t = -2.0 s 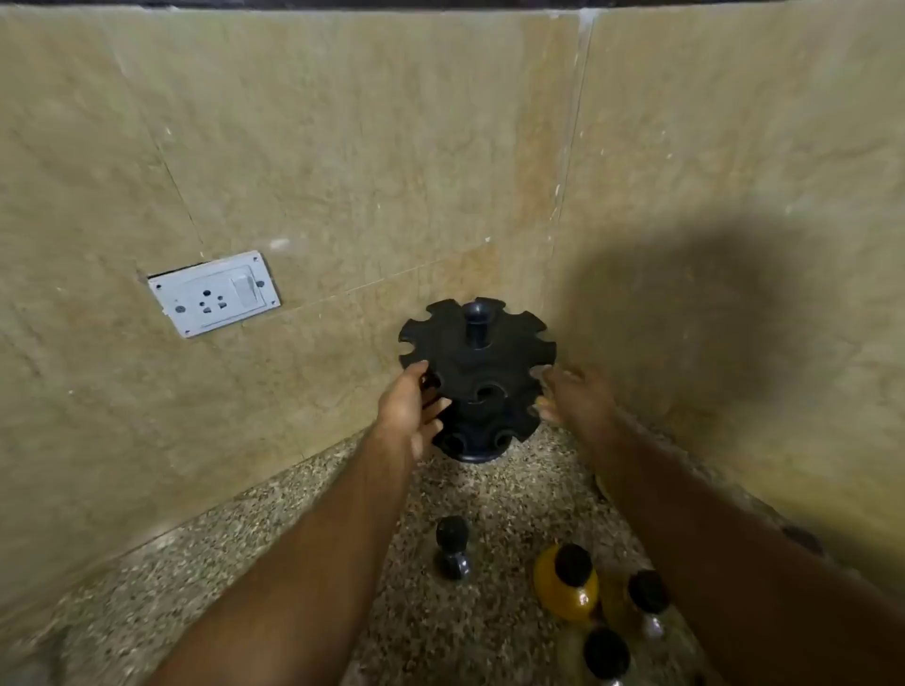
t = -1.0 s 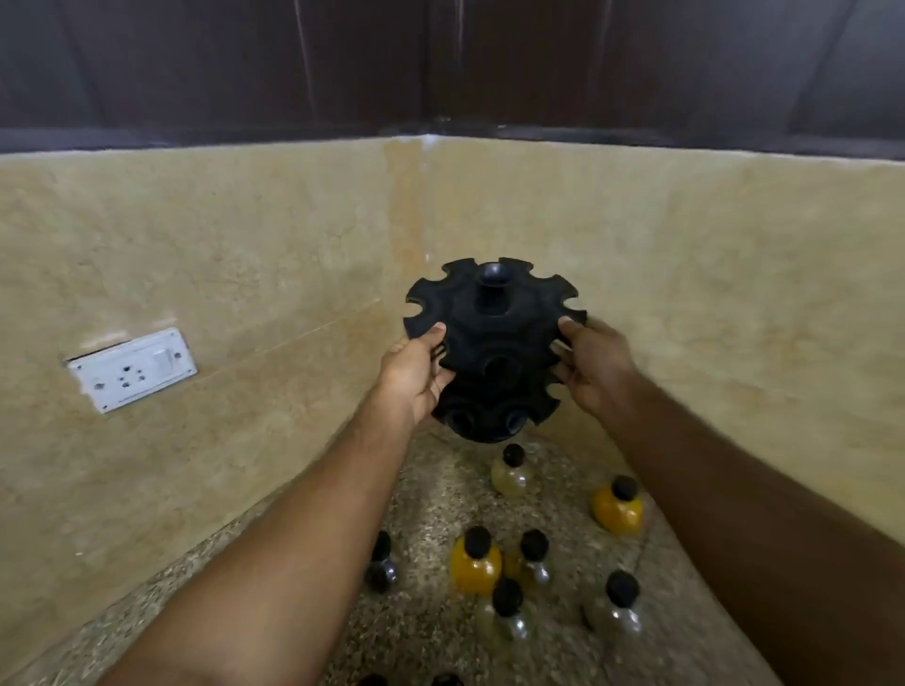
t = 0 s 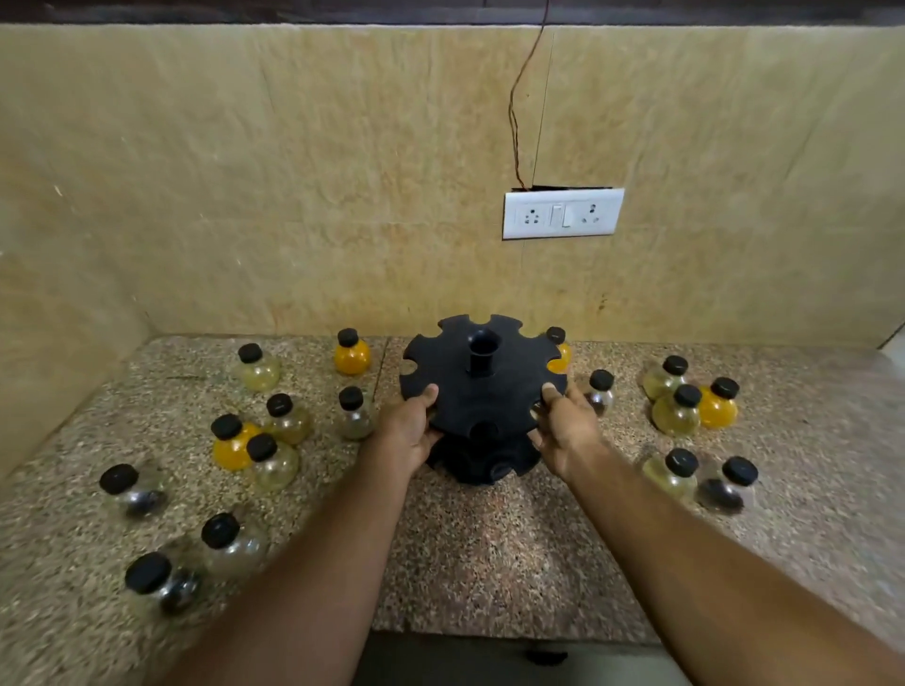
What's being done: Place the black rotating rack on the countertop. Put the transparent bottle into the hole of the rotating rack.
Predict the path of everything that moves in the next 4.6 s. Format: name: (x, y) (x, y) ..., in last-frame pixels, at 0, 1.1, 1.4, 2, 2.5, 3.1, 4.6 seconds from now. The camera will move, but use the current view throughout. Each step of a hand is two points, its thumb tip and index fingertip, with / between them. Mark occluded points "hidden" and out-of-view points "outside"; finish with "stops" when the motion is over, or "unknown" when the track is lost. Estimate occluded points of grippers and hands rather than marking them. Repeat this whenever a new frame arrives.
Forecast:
pale yellow transparent bottle: (670, 474) (698, 464) (700, 456) (620, 440) (592, 435) (596, 415) (596, 415)
clear bottle with dark contents: (727, 487) (727, 487) (727, 487) (727, 487) (727, 487) (727, 487) (593, 420)
left hand: (437, 387)/(437, 382) (640, 569)/(623, 485) (639, 581)/(616, 490) (521, 454)/(536, 466) (518, 454)/(534, 478) (596, 488)/(596, 486) (546, 429)/(565, 434)
right hand: (546, 387)/(542, 371) (671, 479)/(705, 452) (679, 472)/(683, 446) (576, 470)/(567, 439) (541, 452)/(539, 422) (600, 464)/(605, 446) (589, 429)/(584, 405)

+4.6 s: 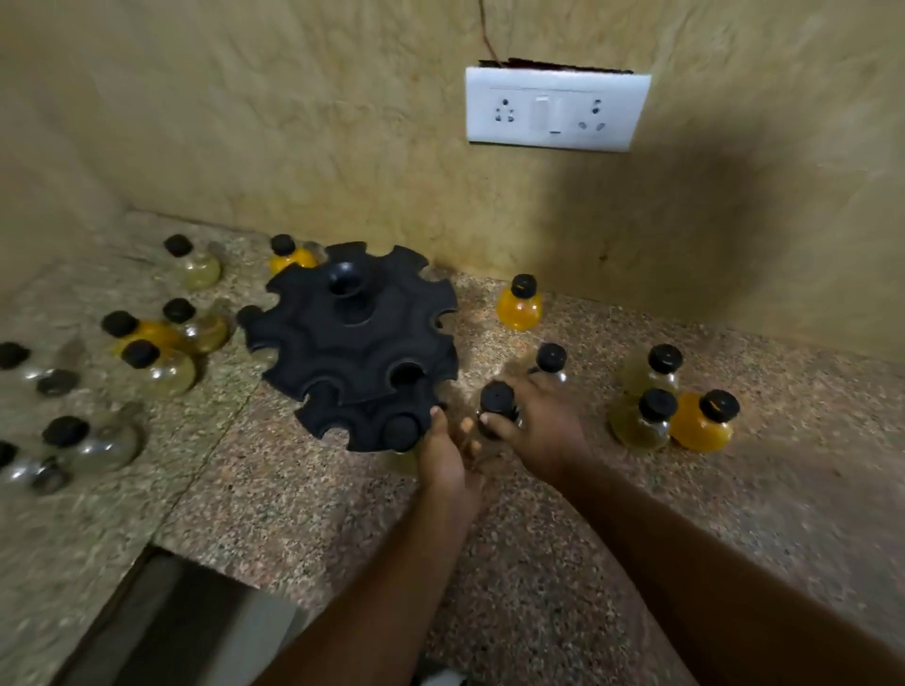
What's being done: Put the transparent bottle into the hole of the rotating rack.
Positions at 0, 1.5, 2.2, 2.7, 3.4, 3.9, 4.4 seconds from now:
clear bottle with dark contents: (496, 410) (361, 438) stops
clear bottle with dark contents: (549, 368) (542, 375) (546, 370) (457, 409) (418, 415) (368, 445) (368, 445)
left hand: (441, 405)/(467, 416) (523, 462)/(512, 427) (540, 427)/(506, 380) (414, 411)/(440, 416) (389, 427)/(396, 449) (455, 448)/(470, 456) (589, 480)/(575, 412)
right hand: (489, 419)/(499, 387) (524, 404)/(552, 374) (539, 371)/(557, 347) (457, 420)/(460, 381) (411, 424)/(420, 384) (459, 426)/(474, 388) (611, 439)/(652, 420)

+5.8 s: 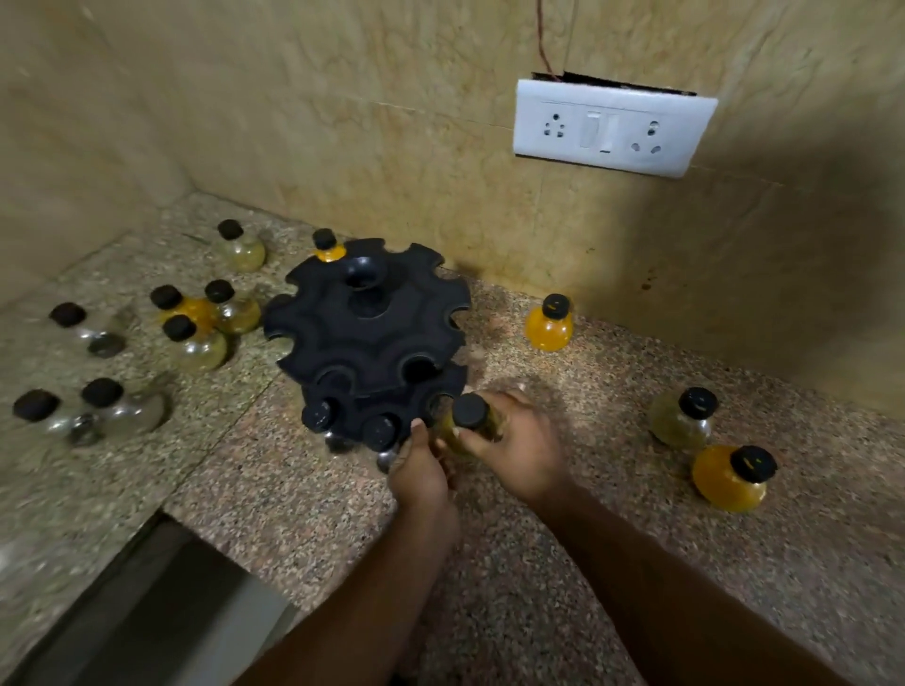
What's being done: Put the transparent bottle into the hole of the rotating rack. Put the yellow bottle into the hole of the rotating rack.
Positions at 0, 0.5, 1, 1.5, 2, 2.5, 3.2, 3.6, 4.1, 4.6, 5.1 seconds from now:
black rotating rack: (375, 332) (374, 331) (375, 332) (354, 339) (354, 339) (354, 339) (373, 329) (367, 327) (374, 327) (352, 334) (352, 334)
olive yellow transparent bottle: (464, 423) (433, 427) (436, 425) (387, 439) stops
orange-yellow bottle: (733, 477) (733, 477) (733, 477) (733, 477) (731, 474) (658, 479) (461, 444) (433, 429) (445, 418) (399, 431) (399, 431)
left hand: (426, 418)/(441, 425) (395, 433)/(406, 448) (428, 460)/(444, 461) (597, 495)/(585, 455) (660, 569)/(669, 467) (603, 424)/(593, 405) (419, 427)/(438, 436) (387, 429)/(398, 454) (406, 434)/(422, 442) (581, 464)/(580, 441) (633, 519)/(637, 428)
right hand: (459, 431)/(468, 401) (410, 431)/(427, 396) (430, 441)/(449, 399) (626, 474)/(659, 466) (720, 465)/(772, 458) (656, 465)/(689, 452) (457, 457)/(460, 417) (417, 432)/(427, 392) (419, 420)/(441, 382) (619, 453)/(663, 437) (674, 410)/(712, 394)

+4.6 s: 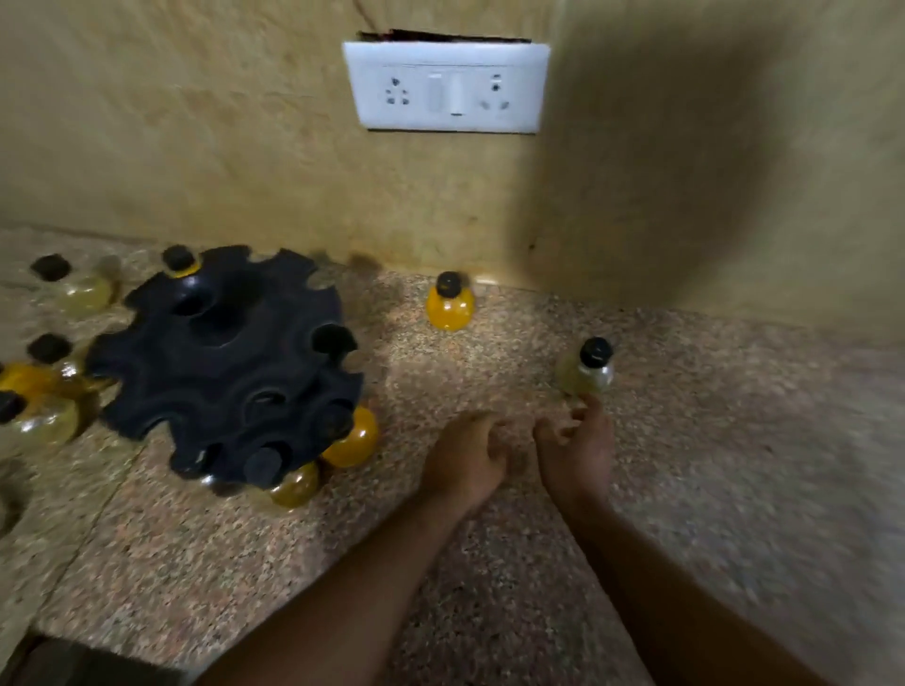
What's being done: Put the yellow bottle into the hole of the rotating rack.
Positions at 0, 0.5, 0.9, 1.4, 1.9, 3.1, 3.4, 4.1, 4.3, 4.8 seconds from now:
pale transparent bottle: (587, 368) (588, 370) (563, 371) (427, 395) (354, 422) (334, 445) stops
orange-yellow bottle: (450, 303) (450, 303) (450, 303) (450, 303) (450, 303) (450, 303) (458, 303) (485, 352) (476, 364) (366, 424)
left hand: (505, 441)/(502, 417) (564, 479)/(555, 389) (533, 404)/(504, 364) (354, 412)/(378, 413) (287, 455)/(312, 462) (455, 368)/(448, 354) (471, 315)/(440, 274) (495, 345)/(483, 317) (464, 350)/(436, 329) (304, 436)/(340, 431)
right hand: (538, 421)/(576, 395) (583, 367)/(614, 343) (555, 369)/(580, 343) (411, 411)/(419, 371) (325, 452)/(328, 403) (477, 387)/(498, 355) (480, 388)/(513, 343) (481, 357)/(489, 325) (462, 364)/(470, 340) (351, 447)/(351, 400)

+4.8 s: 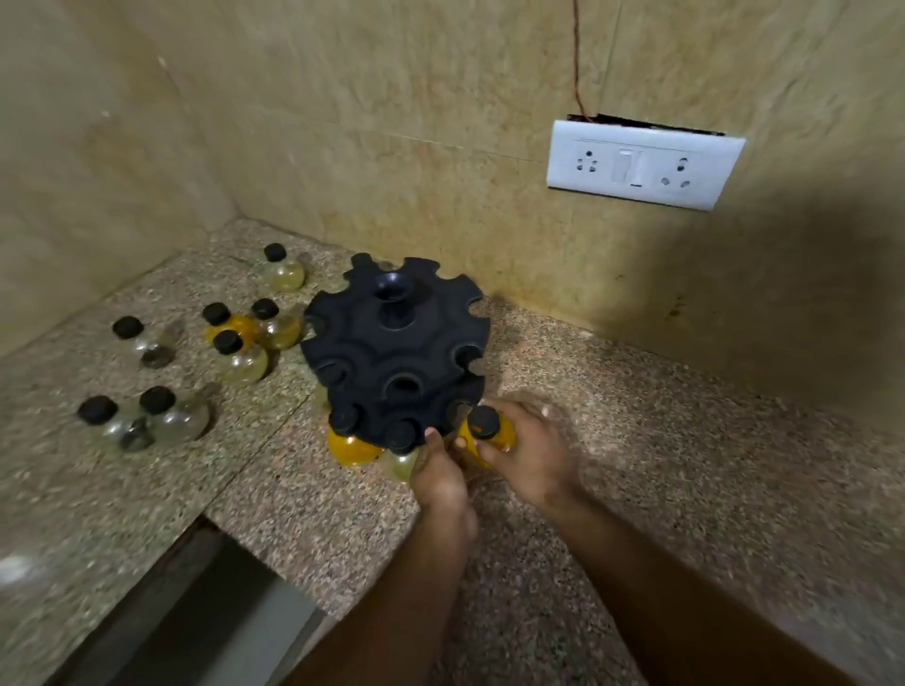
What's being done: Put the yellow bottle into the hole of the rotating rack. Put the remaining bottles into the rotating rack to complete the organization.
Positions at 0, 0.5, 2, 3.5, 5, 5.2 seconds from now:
black rotating rack: (400, 347) (399, 342) (481, 337) (474, 339) stops
orange-yellow bottle: (485, 433) (438, 443) (387, 403) stops
clear bottle with black cap: hidden hidden (319, 334) (416, 453) (426, 437) (426, 437)
left hand: (435, 427)/(463, 433) (402, 440)/(406, 456) (318, 342)/(294, 310) (382, 418)/(391, 426) (217, 455)/(213, 458) (181, 443)/(157, 439)
right hand: (476, 447)/(483, 406) (422, 444)/(437, 409) (286, 448)/(316, 403) (388, 453)/(424, 430) (232, 468)/(276, 426) (205, 476)/(257, 422)

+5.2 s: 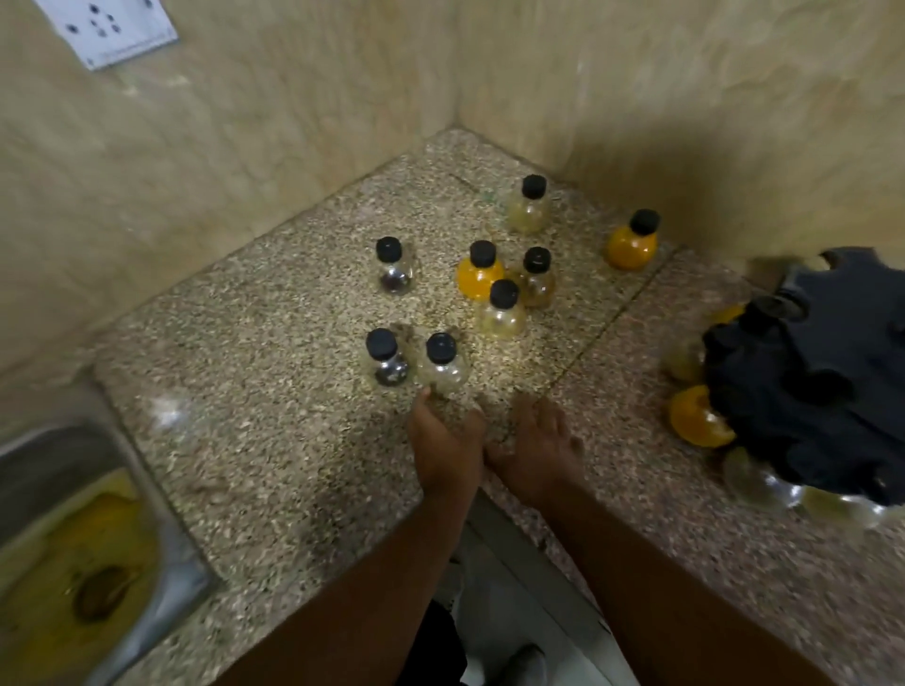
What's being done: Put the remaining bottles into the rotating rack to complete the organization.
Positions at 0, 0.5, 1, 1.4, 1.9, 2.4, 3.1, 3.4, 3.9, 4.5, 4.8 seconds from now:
black rotating rack: (820, 375) (820, 375) (820, 375) (868, 363) (893, 362) outside (825, 359) (825, 359) (825, 359) (825, 359) outside
clear bottle with black cap: (444, 364) (441, 356) (601, 373) (757, 415) (801, 413) (770, 346) (759, 342) stops
clear bottle with dark contents: (386, 358) (386, 358) (386, 358) (386, 358) (386, 358) (386, 358) (386, 358) (386, 358) (400, 348) (632, 370) (796, 415)
left hand: (477, 406)/(435, 388) (454, 354)/(432, 327) (629, 381)/(609, 346) (802, 425)/(780, 369) (860, 413)/(850, 356) (795, 345)/(777, 301) (454, 402)/(448, 394) (416, 380)/(357, 380) (421, 348)/(392, 331) (657, 393)/(645, 353) (824, 439)/(824, 388)
right hand: (482, 441)/(525, 391) (465, 438)/(509, 387) (661, 378)/(673, 378) (893, 412)/(841, 420) (882, 416)/(875, 422) (830, 399)/(801, 414) (503, 408)/(520, 387) (444, 414)/(482, 373) (427, 417)/(469, 368) (694, 388)/(686, 389) (893, 435)/(838, 439)

